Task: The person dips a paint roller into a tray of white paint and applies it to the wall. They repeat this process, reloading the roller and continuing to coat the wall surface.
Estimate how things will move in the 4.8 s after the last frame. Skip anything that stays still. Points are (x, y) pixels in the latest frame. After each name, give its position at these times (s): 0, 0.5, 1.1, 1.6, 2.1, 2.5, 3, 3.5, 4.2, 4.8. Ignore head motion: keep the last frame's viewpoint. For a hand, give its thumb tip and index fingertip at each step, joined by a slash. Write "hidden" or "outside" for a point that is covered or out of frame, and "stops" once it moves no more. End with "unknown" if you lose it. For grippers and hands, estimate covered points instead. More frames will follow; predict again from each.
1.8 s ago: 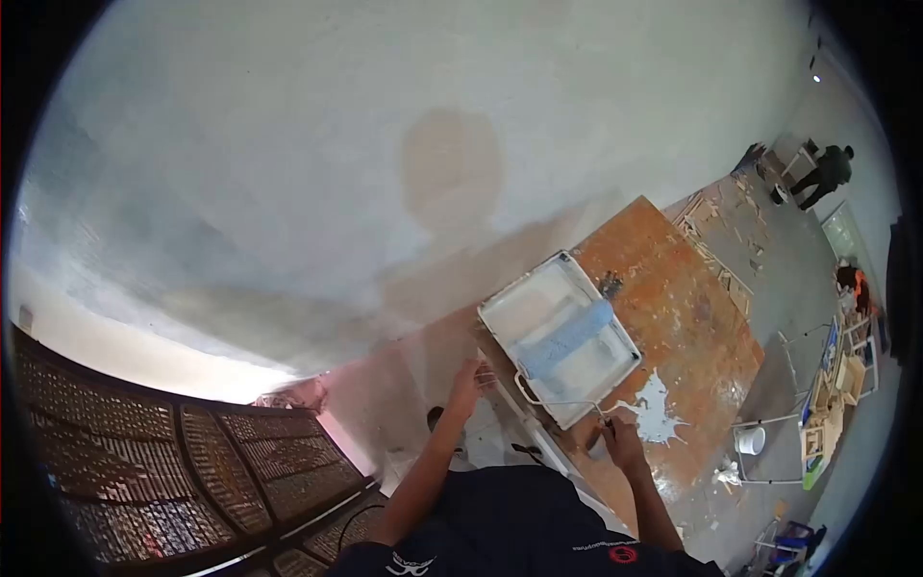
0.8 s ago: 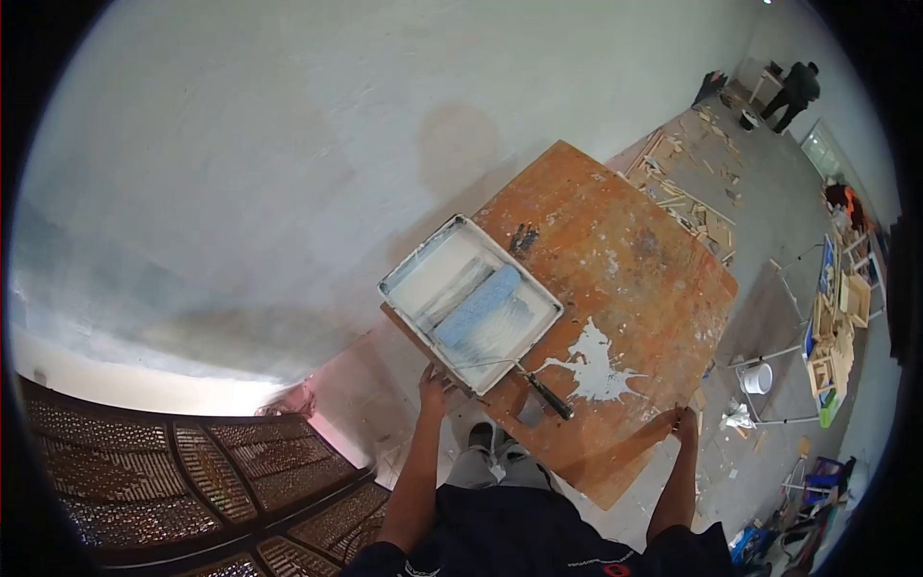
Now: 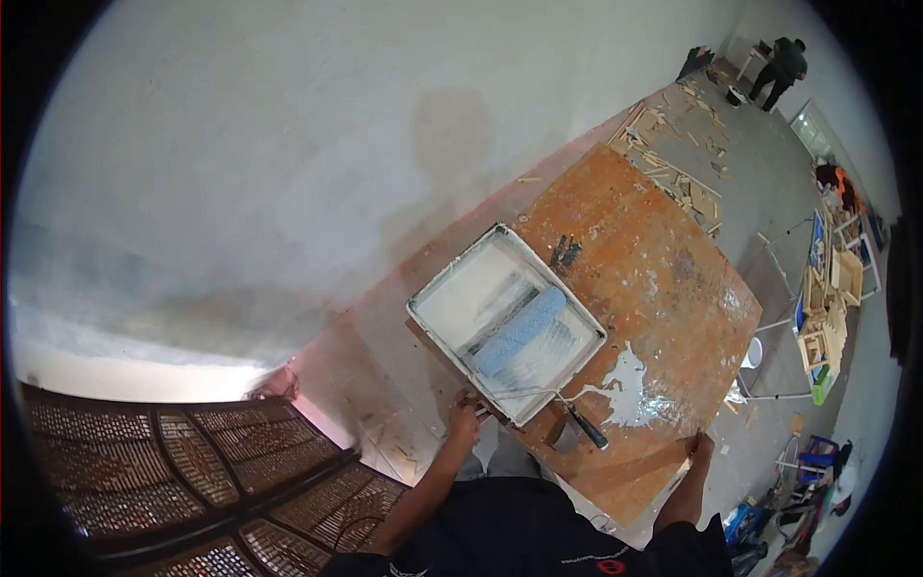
blue paint roller: (519, 332) (519, 332) (519, 332) (531, 326) (576, 289) (463, 206) (294, 111) (278, 52) (272, 32) (285, 13)
white paint tray: (506, 323) (506, 323) (505, 329) (520, 321) (554, 311) (537, 202) stops
paint-stained wooden table: (613, 317) (612, 319) (630, 303) stops
left hand: (477, 398)/(471, 387) (477, 403)/(473, 391) (427, 343)/(421, 345) (458, 334)/(440, 310) (476, 288)/(474, 283) (401, 273)/(406, 277) (248, 220)/(258, 218) (255, 145)/(272, 144) (275, 105)/(291, 99) (284, 125)/(302, 126)
right hand: (702, 426)/(698, 437) (710, 425)/(709, 437) (607, 343)/(610, 336) (575, 429)/(580, 424) (586, 413)/(590, 415) (487, 338)/(494, 340) (297, 203)/(304, 204) (280, 109)/(288, 111) (270, 84)/(280, 84) (275, 65)/(285, 69)

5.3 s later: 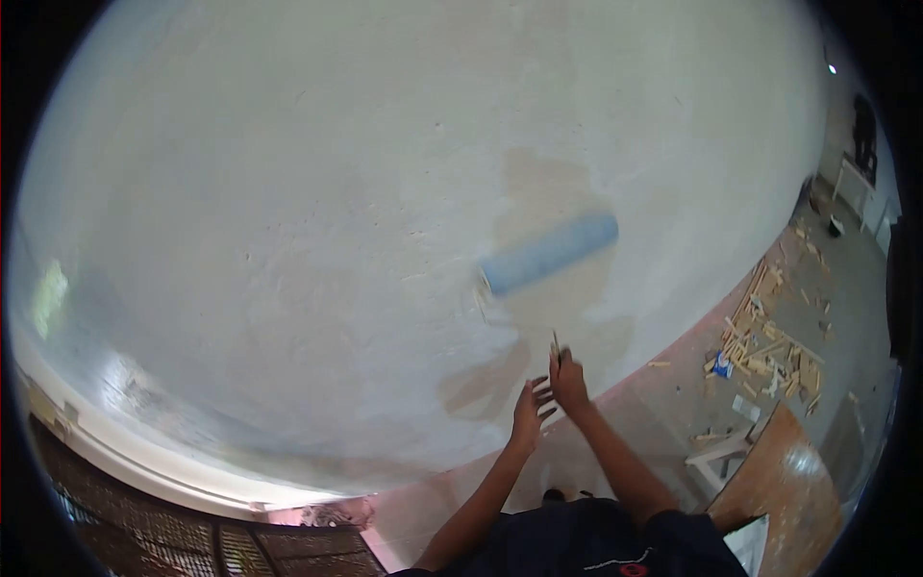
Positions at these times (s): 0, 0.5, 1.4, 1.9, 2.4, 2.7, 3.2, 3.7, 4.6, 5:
blue paint roller: (549, 254) (571, 218) (616, 155) outside (618, 236) (632, 196) (655, 67) (643, 187) (650, 97) (648, 146)
left hand: (529, 382)/(547, 378) (528, 388)/(545, 383) (598, 323)/(611, 324) (629, 305)/(637, 310) (611, 331)/(616, 331) (618, 330)/(624, 331) (655, 298)/(662, 301) (661, 312)/(665, 317) (662, 316)/(666, 321) (668, 326)/(667, 328)
right hand: (551, 356)/(560, 357) (543, 345)/(542, 359) (623, 280)/(620, 286) (677, 104)/(679, 114) (632, 325)/(636, 329) (638, 300)/(638, 311) (681, 183)/(683, 197) (690, 268)/(695, 273) (710, 222)/(715, 246) (710, 264)/(719, 285)

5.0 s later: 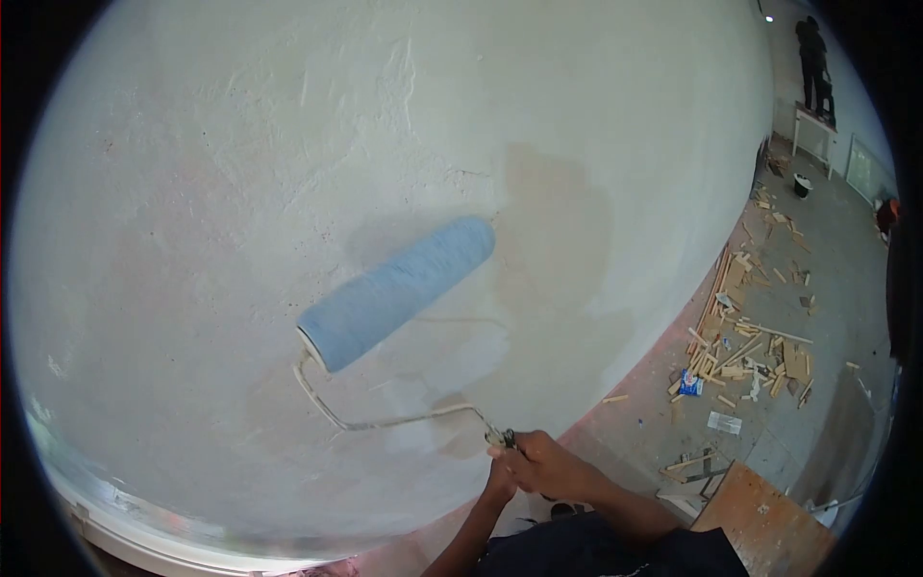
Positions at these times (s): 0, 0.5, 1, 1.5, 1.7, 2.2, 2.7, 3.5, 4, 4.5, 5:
blue paint roller: (398, 291) (405, 277) (400, 246) (444, 336) (445, 324) (204, 257) (436, 403) (595, 528) outside outside outside
left hand: (524, 450)/(530, 446) (508, 443)/(516, 439) (497, 447)/(510, 448) (483, 458)/(495, 457) (479, 462)/(489, 461) (439, 472)/(451, 469) (378, 509)/(390, 507) (474, 554)/(487, 563) outside outside outside
right hand: (493, 449)/(516, 467) (475, 440)/(495, 459) (471, 411)/(490, 434) (492, 447)/(507, 452) (501, 425)/(519, 425) (321, 400)/(351, 402) (453, 481)/(465, 492) outside outside outside outside

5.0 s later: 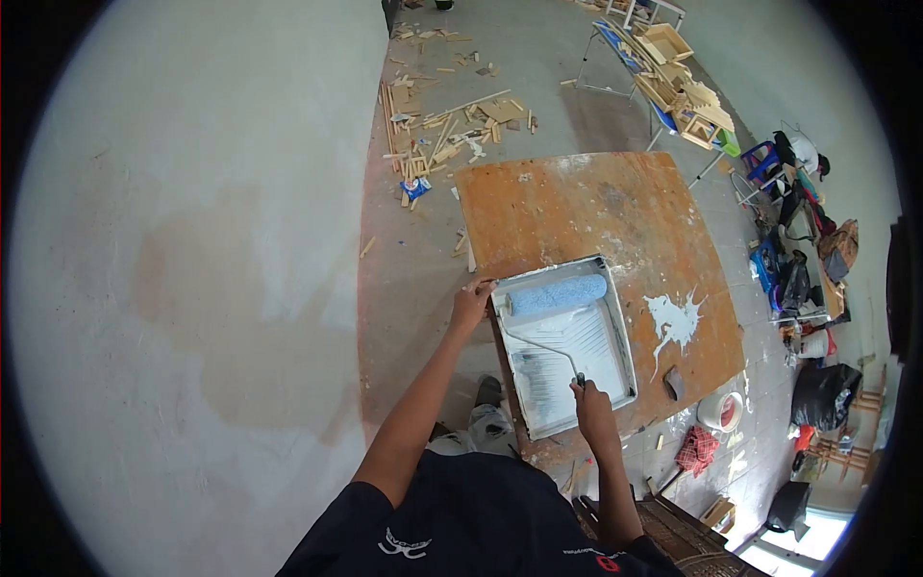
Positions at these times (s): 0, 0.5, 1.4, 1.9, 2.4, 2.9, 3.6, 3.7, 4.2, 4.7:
blue paint roller: (558, 296) (554, 287) (565, 320) (573, 359) (571, 349) (568, 333) (554, 297) (551, 293) (550, 288) (558, 313)
right hand: (575, 386)/(585, 396) (570, 367)/(580, 379) (575, 407)/(582, 418) (573, 449)/(577, 455) (574, 437)/(579, 452) (575, 418)/(582, 433) (573, 375)/(584, 391) (570, 369)/(582, 384) (567, 363)/(579, 377) (573, 394)/(583, 408)

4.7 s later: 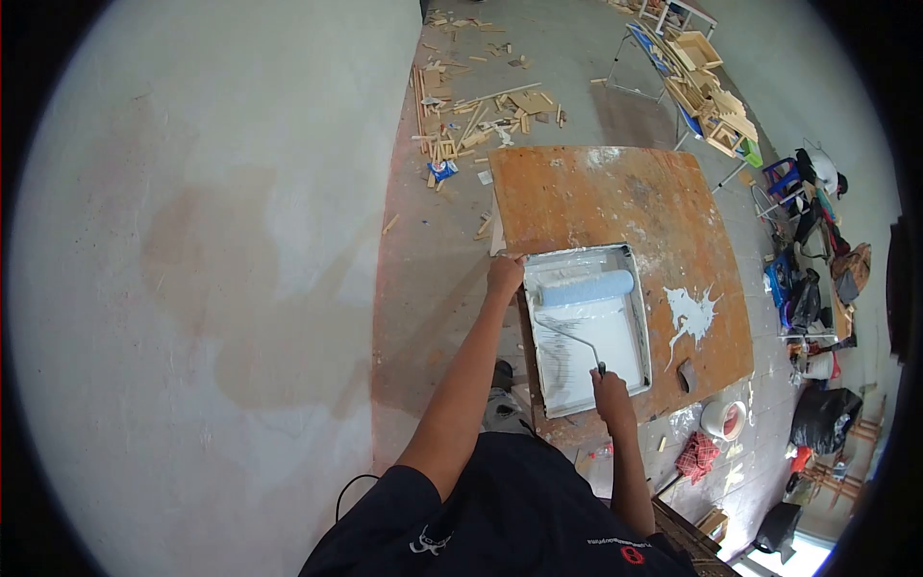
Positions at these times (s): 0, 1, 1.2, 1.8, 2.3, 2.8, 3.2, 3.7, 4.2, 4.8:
blue paint roller: (584, 290) (588, 294) (582, 281) (581, 268) (590, 299) (602, 365) (600, 349) (595, 320) (604, 326) (612, 303)
left hand: (523, 257)/(522, 255) (523, 258)/(522, 256) (523, 259)/(522, 256) (524, 259)/(521, 256) (526, 258)/(525, 256) (525, 260)/(525, 258) (526, 259)/(525, 256) (525, 259)/(522, 251) (506, 292)/(506, 285) (515, 325)/(517, 323)
right hand: (594, 370)/(601, 386) (591, 371)/(599, 388) (591, 356)/(598, 372) (590, 343)/(599, 360) (594, 387)/(600, 400) (597, 457)/(602, 462) (595, 438)/(599, 450) (588, 407)/(592, 422) (581, 424)/(581, 439) (589, 407)/(577, 428)

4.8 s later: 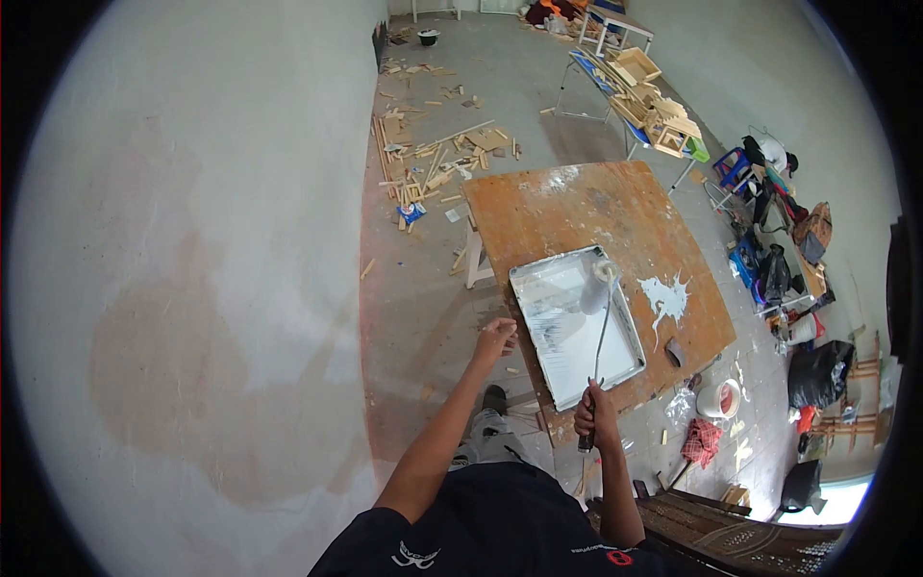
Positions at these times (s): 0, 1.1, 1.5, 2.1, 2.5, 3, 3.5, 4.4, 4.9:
blue paint roller: (597, 286) (619, 273) (603, 278) (603, 268) (645, 235) (666, 224) (659, 219) (651, 220) (646, 220)
left hand: (514, 326)/(514, 325) (511, 339)/(512, 340) (496, 343)/(498, 344) (500, 340)/(504, 340) (520, 317)/(524, 317) (526, 310)/(529, 312) (520, 303)/(523, 306) (513, 290)/(516, 293) (519, 288)/(522, 291)
right hand: (597, 381)/(590, 403) (593, 391)/(598, 399) (576, 387)/(583, 393) (575, 386)/(583, 396) (604, 375)/(607, 392) (617, 374)/(621, 388) (617, 362)/(621, 377) unknown

